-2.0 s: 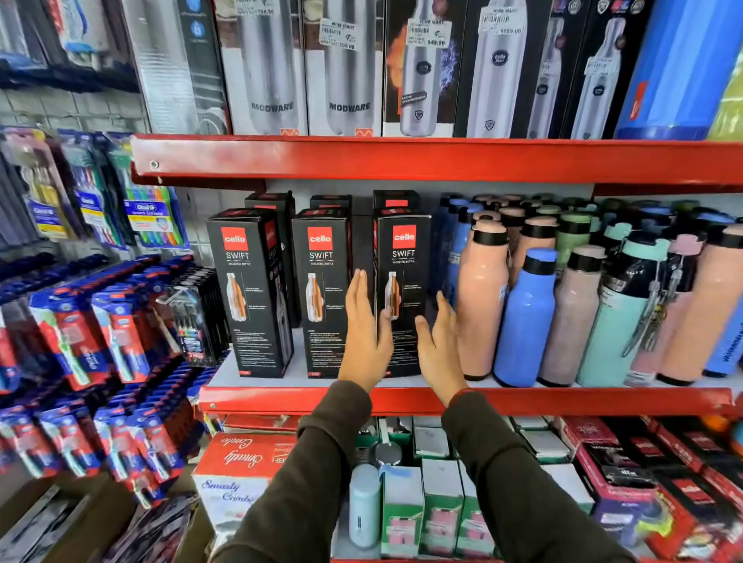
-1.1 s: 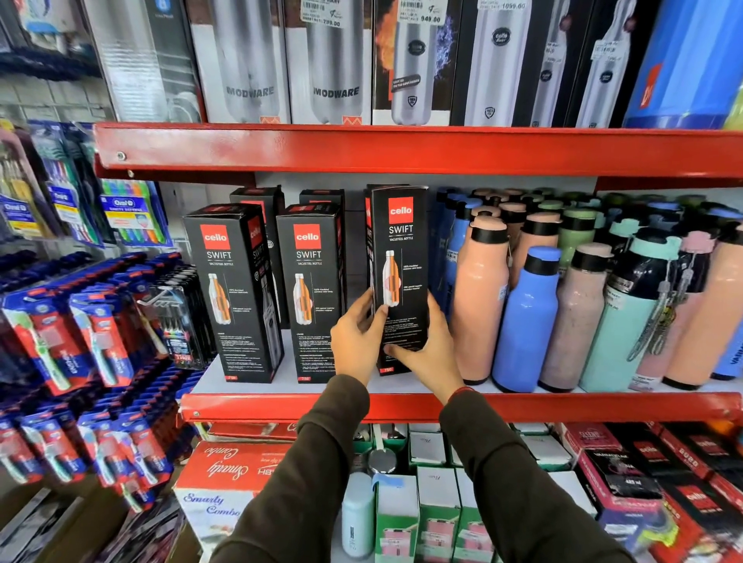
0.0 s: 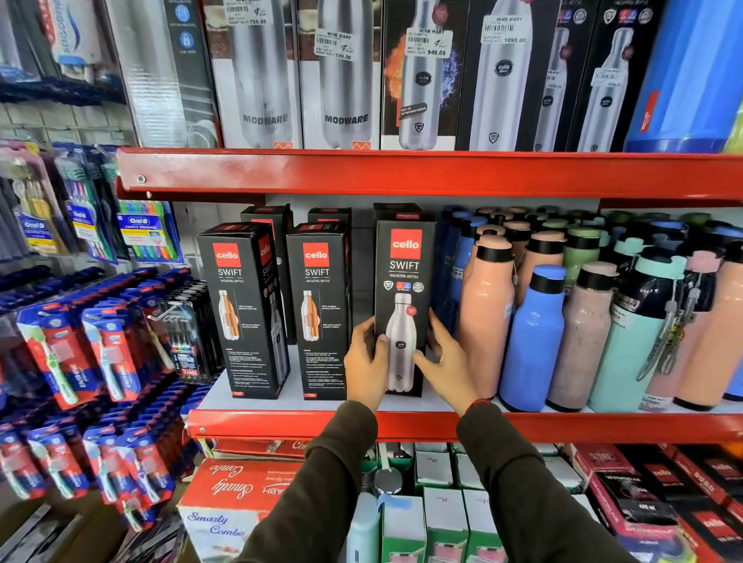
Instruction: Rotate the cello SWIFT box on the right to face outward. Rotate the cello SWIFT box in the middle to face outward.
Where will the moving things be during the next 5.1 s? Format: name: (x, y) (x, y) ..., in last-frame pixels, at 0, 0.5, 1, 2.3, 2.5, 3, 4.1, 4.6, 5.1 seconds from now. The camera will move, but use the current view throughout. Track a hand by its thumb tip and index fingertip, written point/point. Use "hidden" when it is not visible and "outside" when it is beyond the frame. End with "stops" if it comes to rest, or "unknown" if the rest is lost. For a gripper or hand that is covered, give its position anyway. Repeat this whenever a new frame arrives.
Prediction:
black cello SWIFT bottle box: (322, 312) (322, 312) (322, 312) (325, 310) (319, 306) (327, 295) (317, 306) (323, 309) (325, 309)
left hand: (383, 338)/(377, 320) (381, 343)/(374, 328) (381, 343)/(374, 328) (303, 340)/(299, 327) (301, 336)/(297, 322) (289, 325)/(301, 314) (296, 344)/(290, 330) (300, 347)/(294, 333) (302, 353)/(295, 332)
right hand: (416, 355)/(427, 310) (414, 358)/(425, 314) (417, 359)/(424, 326) (336, 352)/(347, 325) (327, 357)/(342, 318) (297, 350)/(343, 308) (331, 354)/(342, 311) (334, 355)/(347, 315) (340, 355)/(349, 321)

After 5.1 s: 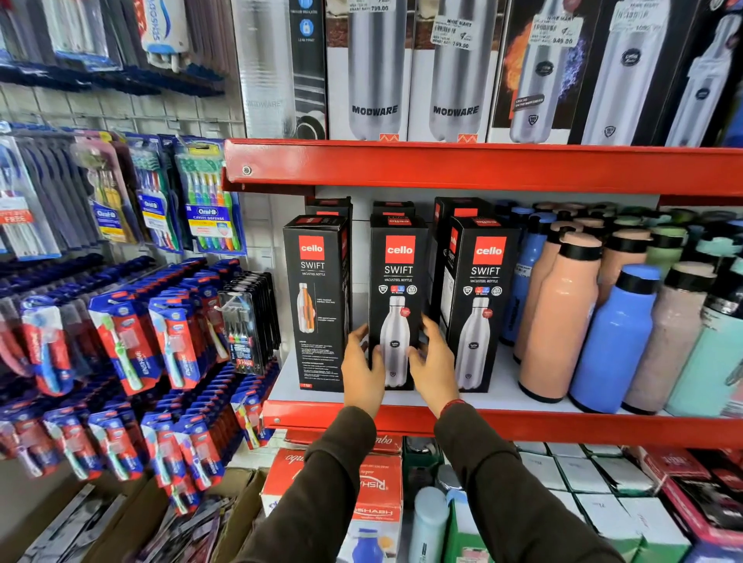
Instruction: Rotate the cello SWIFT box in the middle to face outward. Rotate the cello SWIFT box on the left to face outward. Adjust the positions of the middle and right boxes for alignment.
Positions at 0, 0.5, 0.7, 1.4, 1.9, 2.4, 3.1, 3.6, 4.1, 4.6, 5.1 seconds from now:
black cello SWIFT bottle box: (317, 304) (317, 304) (317, 304) (323, 297) (312, 296) (303, 293) (318, 300) (313, 309) (309, 310) stops
left hand: (376, 348)/(367, 327) (350, 337)/(349, 317) (300, 328)/(288, 304) (295, 326)/(293, 314) (278, 325)/(283, 310) (287, 333)/(288, 320) (295, 335)/(296, 326) (291, 347)/(289, 340) (286, 357)/(283, 343) (378, 345)/(370, 313) (375, 328)/(368, 318)
right hand: (413, 351)/(421, 316) (404, 338)/(403, 315) (360, 339)/(359, 312) (293, 357)/(332, 315) (293, 354)/(334, 306) (317, 340)/(334, 302) (332, 338)/(342, 308) (332, 348)/(339, 323) (332, 356)/(340, 332) (414, 337)/(428, 319) (412, 339)/(420, 327)

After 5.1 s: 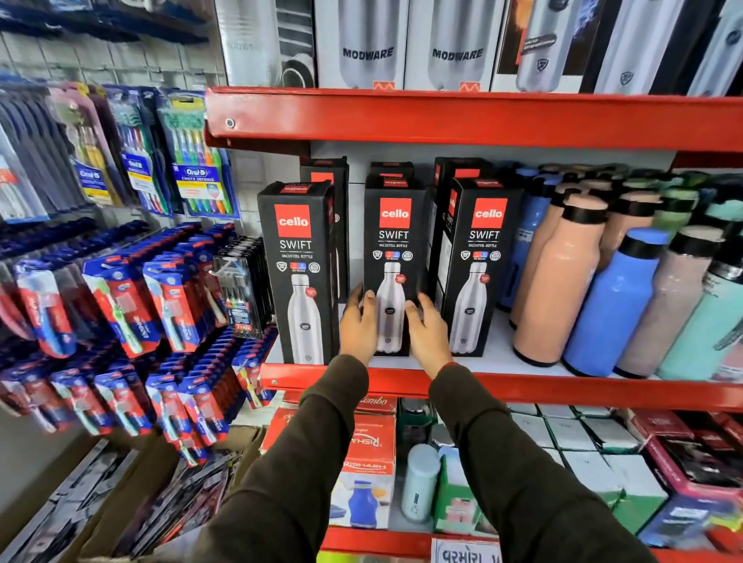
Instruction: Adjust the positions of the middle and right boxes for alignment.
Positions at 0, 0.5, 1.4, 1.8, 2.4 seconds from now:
left hand: (370, 293)/(364, 283) (364, 310)/(360, 299) (461, 312)/(450, 283) (449, 302)/(441, 288) (454, 317)/(444, 303)
right hand: (407, 304)/(416, 293) (408, 321)/(416, 305) (505, 307)/(514, 289) (490, 307)/(494, 293) (499, 323)/(498, 306)

